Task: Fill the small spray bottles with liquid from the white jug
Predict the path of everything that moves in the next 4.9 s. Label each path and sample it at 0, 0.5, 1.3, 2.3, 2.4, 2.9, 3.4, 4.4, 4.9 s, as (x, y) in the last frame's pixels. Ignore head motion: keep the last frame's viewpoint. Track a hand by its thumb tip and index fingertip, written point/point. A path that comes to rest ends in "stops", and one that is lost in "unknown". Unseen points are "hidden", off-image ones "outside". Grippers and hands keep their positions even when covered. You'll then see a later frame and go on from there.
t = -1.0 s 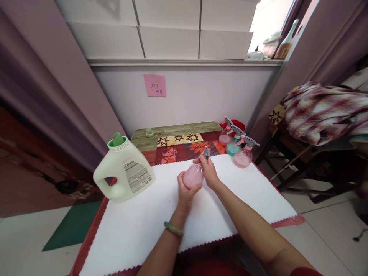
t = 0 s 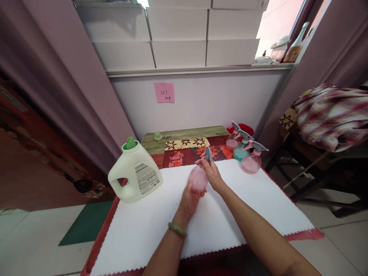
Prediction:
pink translucent spray bottle: (198, 178) (199, 181) (200, 178) (198, 182) (198, 182) (201, 183) (196, 187) (194, 181) (200, 182)
grey and pink trigger spray head: (209, 154) (211, 156) (210, 154) (208, 158) (209, 157) (208, 158) (199, 168) (194, 164) (201, 167)
left hand: (192, 179)/(198, 176) (187, 179)/(195, 172) (198, 185)/(197, 173) (189, 179)/(199, 175) (190, 180)/(199, 174) (189, 179)/(204, 178) (188, 178)/(197, 177) (182, 178)/(196, 173) (194, 180)/(198, 175)
right hand: (204, 160)/(200, 161) (205, 162)/(203, 162) (209, 158)/(204, 161) (197, 159)/(200, 166) (196, 158)/(198, 164) (198, 164)/(199, 166) (191, 173)/(187, 170) (186, 191)/(201, 171) (196, 195)/(205, 179)

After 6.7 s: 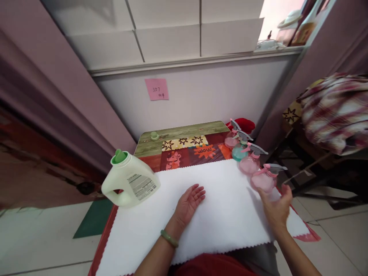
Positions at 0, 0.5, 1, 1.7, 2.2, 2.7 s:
left hand: (192, 188)/(199, 187) (181, 208)/(175, 191) (179, 205)/(177, 190) (182, 201)/(180, 187) (193, 194)/(187, 180) (185, 192)/(181, 181)
right hand: (260, 190)/(286, 186) (214, 200)/(216, 182) (203, 200)/(207, 182) (218, 181)/(223, 169) (204, 186)/(209, 172) (191, 201)/(192, 184)

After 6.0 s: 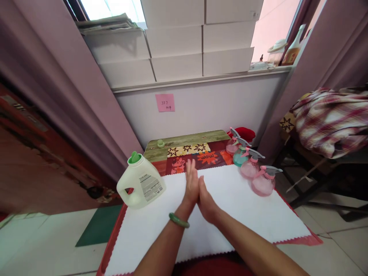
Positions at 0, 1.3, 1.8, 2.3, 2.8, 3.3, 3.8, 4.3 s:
left hand: (196, 170)/(196, 162) (197, 153)/(200, 163) (198, 181)/(195, 167) (187, 195)/(180, 184) (210, 208)/(205, 191) (166, 214)/(159, 208) (190, 168)/(188, 145) (188, 168)/(190, 147)
right hand: (203, 176)/(188, 170) (199, 153)/(200, 165) (203, 179)/(203, 166) (222, 183)/(223, 176) (226, 183)/(224, 178) (218, 185)/(220, 175) (216, 162)/(211, 143) (213, 161)/(206, 143)

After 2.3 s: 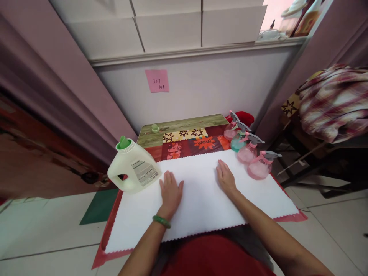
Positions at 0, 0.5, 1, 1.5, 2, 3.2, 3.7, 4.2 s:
white jug with green spout: (133, 166) (133, 166) (133, 166) (133, 166) (133, 166) (135, 169) (178, 154) (185, 157)
left hand: (182, 180)/(175, 170) (205, 192)/(200, 176) (161, 199)/(154, 193) (185, 154)/(182, 129) (183, 155)/(185, 131) (126, 174)/(120, 170) (167, 155)/(164, 152) (175, 163)/(163, 155)
right hand: (217, 169)/(218, 161) (222, 168)/(220, 163) (214, 171)/(216, 160) (212, 148)/(208, 127) (210, 147)/(203, 127) unknown

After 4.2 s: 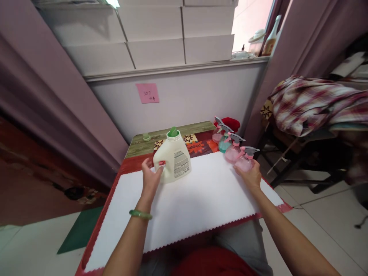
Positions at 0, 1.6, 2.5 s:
pink translucent spray bottle: hidden (180, 207) (175, 189)
grey and pink trigger spray head: hidden (192, 181) (191, 161)
left hand: (164, 165)/(152, 159) (165, 196)/(195, 192) (177, 201)/(176, 177)

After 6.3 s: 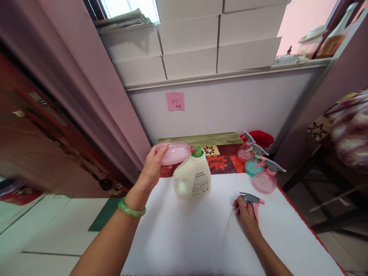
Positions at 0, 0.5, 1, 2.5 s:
left hand: (168, 144)/(168, 146) (169, 143)/(168, 145) (171, 142)/(168, 145) (177, 138)/(172, 138)

